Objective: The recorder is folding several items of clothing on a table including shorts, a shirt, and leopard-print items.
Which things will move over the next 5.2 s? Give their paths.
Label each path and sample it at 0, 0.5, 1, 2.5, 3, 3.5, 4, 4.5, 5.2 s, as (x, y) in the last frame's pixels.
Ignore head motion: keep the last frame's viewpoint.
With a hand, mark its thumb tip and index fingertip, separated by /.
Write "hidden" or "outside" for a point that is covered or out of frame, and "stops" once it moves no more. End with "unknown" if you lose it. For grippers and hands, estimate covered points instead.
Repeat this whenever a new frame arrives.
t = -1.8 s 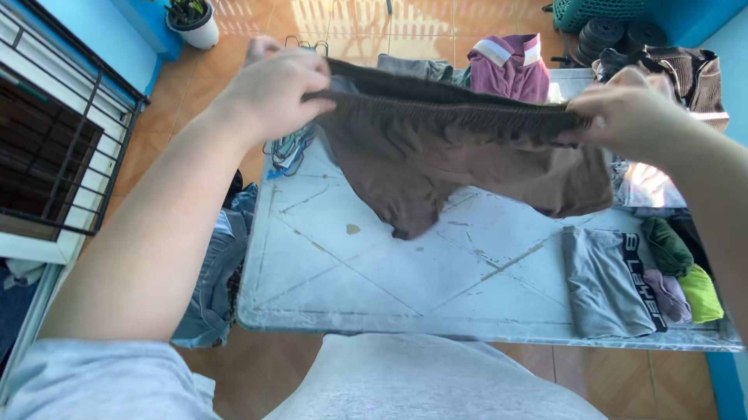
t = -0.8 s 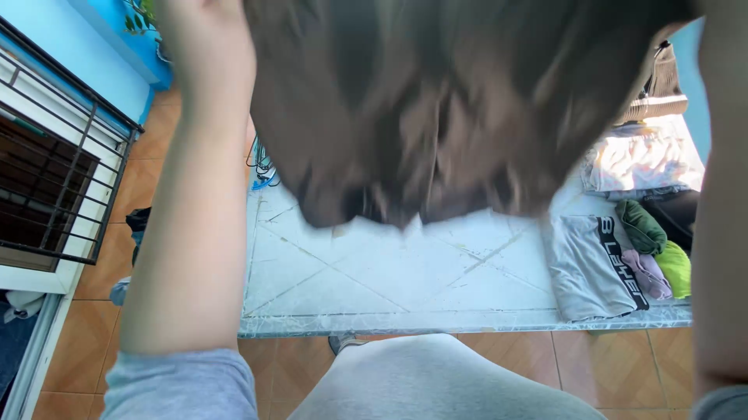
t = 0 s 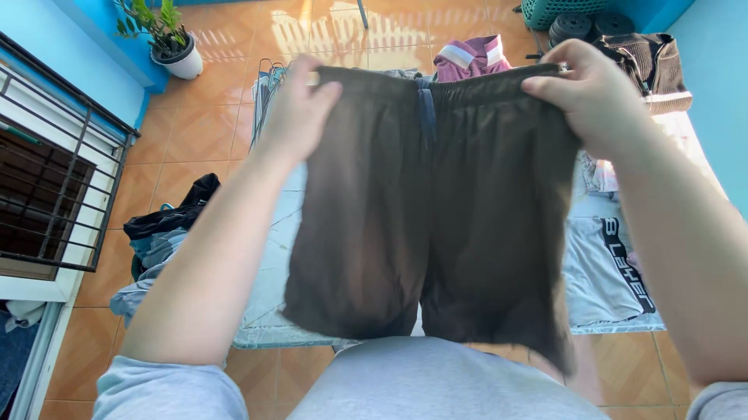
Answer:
brown shorts: (432, 204) (421, 118) (406, 168) (406, 161) (418, 150) (441, 126) (446, 144) (411, 135) (411, 135)
grey velour shorts: (400, 73) (400, 73) (400, 73) (400, 73) (400, 73) (400, 73) (400, 73) (433, 64) (408, 78)
left hand: (336, 87)/(324, 67) (411, 112)/(410, 36) (345, 89)/(355, 94) (390, 211)/(380, 190) (387, 250)/(392, 255) (407, 225)/(403, 200) (403, 233)/(402, 207) (401, 236)/(401, 209) (353, 187)/(382, 192)
right hand: (528, 84)/(533, 68) (481, 118)/(487, 72) (466, 94)/(457, 82) (459, 197)/(463, 192) (471, 175)/(473, 166) (438, 188)/(446, 170) (443, 168)/(463, 164) (434, 155)/(448, 157) (455, 102)/(445, 81)

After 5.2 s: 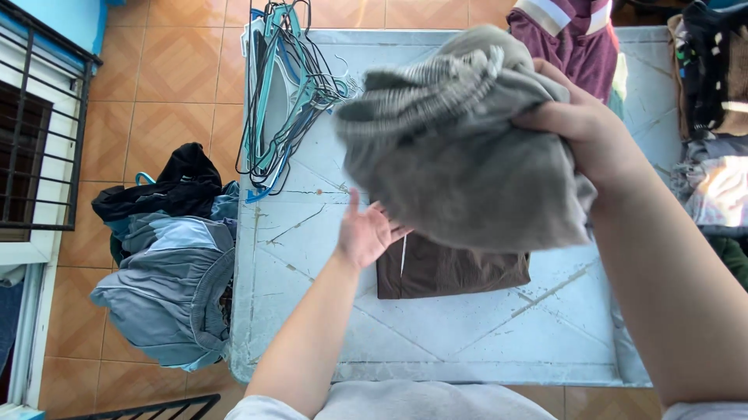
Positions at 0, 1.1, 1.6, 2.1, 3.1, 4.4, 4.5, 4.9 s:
brown shorts: (453, 268) (453, 268) (453, 268) (453, 268) (426, 166) (368, 114) stops
grey velour shorts: (467, 152) (429, 231) (435, 237) (445, 248) (476, 223) (435, 89) (426, 100) (426, 100)
left hand: (361, 193)/(398, 195) (376, 263)/(347, 222) (396, 251)/(386, 256) (416, 254)/(404, 220) (429, 271)/(428, 266) (420, 153)/(449, 164) (407, 175)/(430, 181) (289, 274)/(300, 266)
right hand: (522, 115)/(501, 70) (495, 224)/(517, 210) (466, 242)/(466, 234) (440, 231)/(438, 210) (510, 190)/(504, 178) (439, 107)/(449, 71) (426, 120)/(426, 82) (299, 222)/(276, 203)

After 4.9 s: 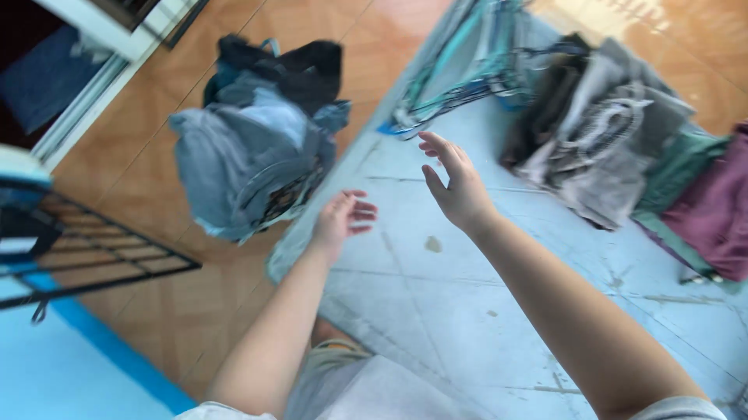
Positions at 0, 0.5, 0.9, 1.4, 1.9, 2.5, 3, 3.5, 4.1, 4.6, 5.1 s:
grey ribbed shorts: (245, 157) (245, 157) (230, 133) (186, 132) (154, 118) (221, 132) (202, 140) outside (460, 344) outside outside
black wire hanger: hidden (287, 193) (287, 193) (299, 191) (289, 185) (308, 181) (282, 160) outside (610, 313) (600, 408) outside
left hand: (351, 198)/(364, 198) (265, 229)/(264, 227) (241, 224)/(254, 230) (210, 216)/(223, 216) (157, 178)/(172, 175) (232, 215)/(248, 216) (180, 213)/(201, 212) outside (274, 201)/(328, 280) (566, 406)/(515, 349) (518, 335)/(499, 331)
right hand: (423, 170)/(421, 134) (254, 172)/(239, 151) (259, 172)/(248, 159) (293, 172)/(283, 170) (304, 197)/(317, 192) (303, 162)/(301, 166) (293, 143)/(287, 141) outside outside outside outside

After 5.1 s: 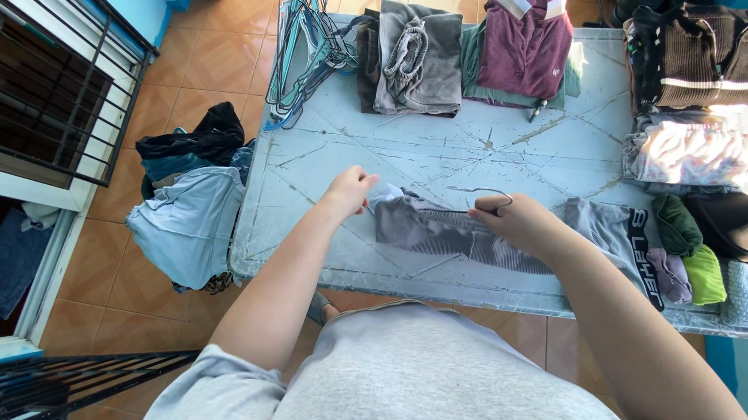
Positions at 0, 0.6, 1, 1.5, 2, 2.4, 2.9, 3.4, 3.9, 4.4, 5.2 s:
grey ribbed shorts: (456, 231) (439, 221) (455, 230) (420, 247) (420, 247) (420, 247) (420, 247) (422, 238) (421, 215) (415, 185) (384, 222)
black wire hanger: (467, 211) (456, 209) (446, 160) (421, 91) (277, 92) (233, 53) hidden hidden hidden hidden hidden
left hand: (373, 177)/(366, 186) (374, 205)/(377, 208) (387, 220)/(370, 191) (367, 186)/(372, 174) (246, 151)/(261, 159) (227, 97)/(239, 110) (248, 113)/(231, 111) (367, 212)/(369, 198) (399, 182)/(404, 164) (372, 147)/(405, 151) (286, 111)/(317, 116)
right hand: (469, 213)/(488, 224) (458, 210)/(468, 218) (487, 166)/(477, 181) (481, 66)/(458, 83) (319, 68)/(310, 78) (307, 123)/(304, 121) (369, 166)/(375, 164) (433, 241)/(428, 224) (470, 163)/(452, 164) (413, 189)/(420, 145) (398, 203)/(385, 190)

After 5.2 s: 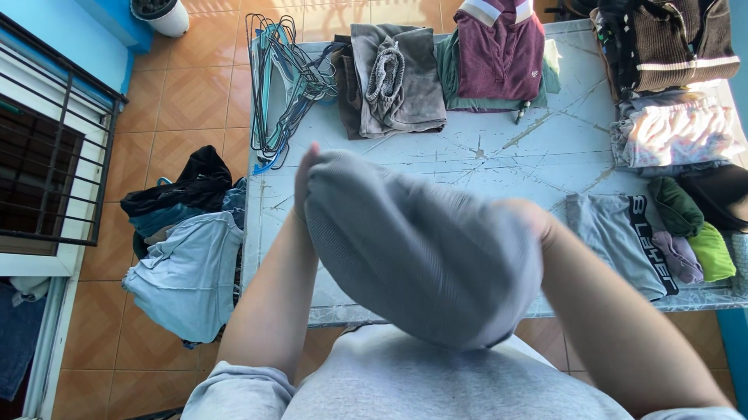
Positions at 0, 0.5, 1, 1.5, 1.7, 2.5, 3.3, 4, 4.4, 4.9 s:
grey ribbed shorts: (421, 251) (411, 189) (445, 165) (450, 178) (433, 167) (446, 100) (428, 154) (427, 183) (427, 113) (410, 206)
left hand: (323, 146)/(355, 149) (333, 194)/(333, 187) (333, 182)/(332, 171) (319, 79)/(338, 80) (319, 113)/(305, 109) (286, 42)/(275, 26) (450, 154)/(454, 117) (376, 129)/(373, 124) (371, 133)/(370, 120) (370, 268)/(371, 257)
right hand: (458, 235)/(437, 222) (508, 209)/(513, 197) (566, 140)/(591, 125) (565, 153)/(561, 141) (583, 126)/(578, 113) (627, 55)/(629, 58) (455, 172)/(459, 123) (483, 117)/(484, 85) (497, 132)/(499, 106) (446, 264)/(443, 248)

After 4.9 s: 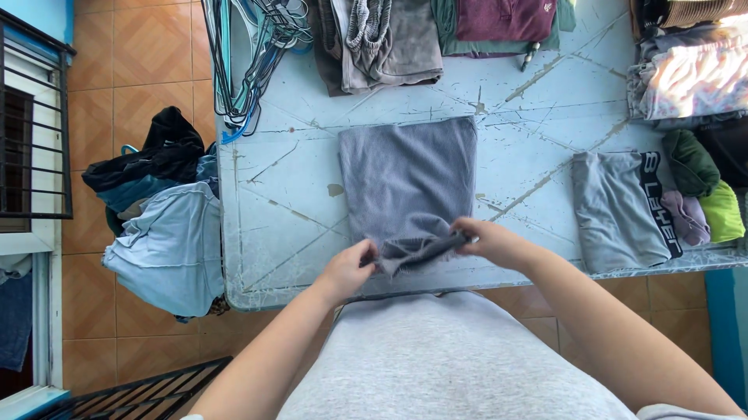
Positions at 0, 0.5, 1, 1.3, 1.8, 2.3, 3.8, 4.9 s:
grey ribbed shorts: (409, 192) (401, 173) (407, 173) (435, 171) (471, 156) (442, 146) (442, 146) (552, 110)
folded stack with floral shorts on top: (690, 79) (690, 79) (690, 79) (690, 79) (690, 79) (659, 85) (526, 157) (656, 106)
left hand: (375, 267)/(374, 255) (366, 165)/(347, 150) (378, 184)/(375, 188) (399, 182)/(392, 168) (422, 168)/(410, 158) (572, 108)/(554, 98) (485, 168)/(459, 160) (593, 122)/(587, 123)
right hand: (456, 255)/(451, 236) (430, 144)/(438, 119) (447, 173)/(459, 177) (484, 164)/(487, 156) (587, 137)/(590, 129) (694, 78)/(725, 72) (545, 160)/(557, 147) (693, 98)/(684, 87)

